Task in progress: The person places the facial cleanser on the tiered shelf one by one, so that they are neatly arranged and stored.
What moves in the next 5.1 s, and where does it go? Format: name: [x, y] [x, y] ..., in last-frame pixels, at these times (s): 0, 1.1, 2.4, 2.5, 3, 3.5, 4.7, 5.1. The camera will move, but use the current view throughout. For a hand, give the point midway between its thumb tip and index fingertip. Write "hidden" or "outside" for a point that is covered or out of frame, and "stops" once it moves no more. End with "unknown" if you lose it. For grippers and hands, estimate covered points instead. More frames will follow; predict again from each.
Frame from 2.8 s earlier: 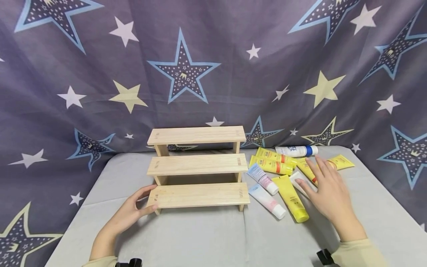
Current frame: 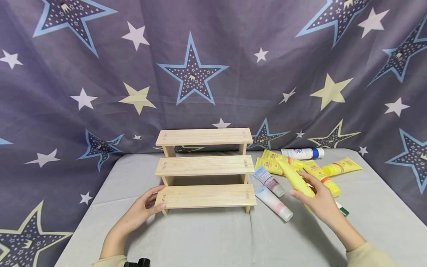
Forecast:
yellow cleanser tube: [296, 180] [236, 150] [180, 113] [178, 112] [173, 113] stops
right hand: [290, 179] [229, 150] [176, 112] [175, 111] [170, 111] [171, 115] [259, 161] [273, 179]

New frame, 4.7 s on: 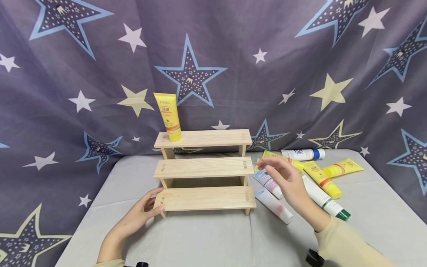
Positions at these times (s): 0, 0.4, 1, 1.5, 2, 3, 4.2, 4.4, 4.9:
pale blue and pink tube: [274, 204] [274, 204] [274, 204] [272, 205] [271, 208] [273, 210] [268, 184] [265, 182] [254, 172]
right hand: [258, 164] [272, 181] [274, 197] [269, 202] [268, 204] [271, 207] [266, 185] [262, 182] [252, 172]

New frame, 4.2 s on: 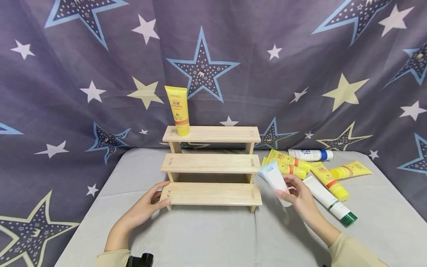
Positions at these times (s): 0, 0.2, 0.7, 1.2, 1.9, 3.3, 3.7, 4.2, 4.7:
pale blue and pink tube: [277, 182] [273, 180] [263, 169] [249, 156] [228, 136] [214, 114] stops
right hand: [273, 183] [269, 181] [260, 170] [248, 159] [226, 139] [212, 117] [215, 116] [233, 128] [260, 143]

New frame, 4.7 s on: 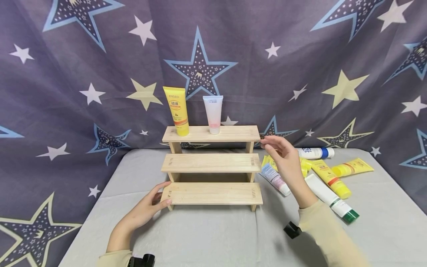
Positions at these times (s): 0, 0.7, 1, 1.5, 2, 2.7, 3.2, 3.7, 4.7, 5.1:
pale blue and pink tube: [275, 179] [275, 179] [275, 179] [273, 177] [272, 177] [281, 171] [285, 158] [280, 145] [253, 116] [246, 113]
right hand: [260, 142] [272, 165] [273, 172] [267, 179] [267, 177] [275, 168] [281, 156] [276, 144] [245, 116] [240, 113]

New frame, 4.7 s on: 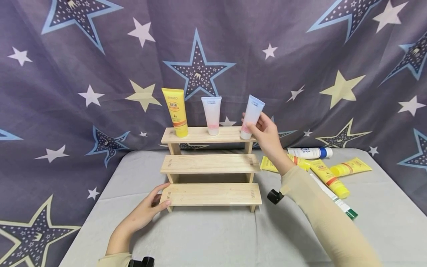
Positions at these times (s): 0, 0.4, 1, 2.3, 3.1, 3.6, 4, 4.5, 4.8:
pale blue and pink tube: [252, 116] [245, 113] stops
white tube with green cap: [335, 197] [335, 197] [335, 197] [335, 197] [335, 197] [326, 194] stops
right hand: [243, 117] [238, 113] [238, 115] [298, 151] [319, 180] [323, 194] [322, 198] stops

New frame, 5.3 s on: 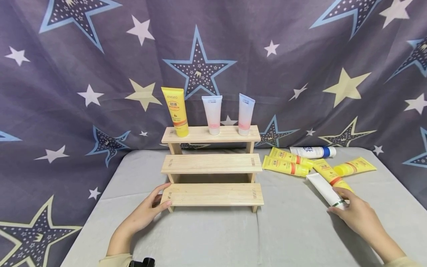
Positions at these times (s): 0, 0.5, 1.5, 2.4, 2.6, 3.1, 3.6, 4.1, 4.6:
white tube with green cap: [331, 196] [316, 193] [263, 189] [223, 168] [215, 161] [196, 150] [191, 140] [181, 140] [180, 141]
right hand: [326, 197] [309, 191] [258, 187] [219, 169] [210, 163] [193, 152] [188, 142] [179, 143] [179, 145]

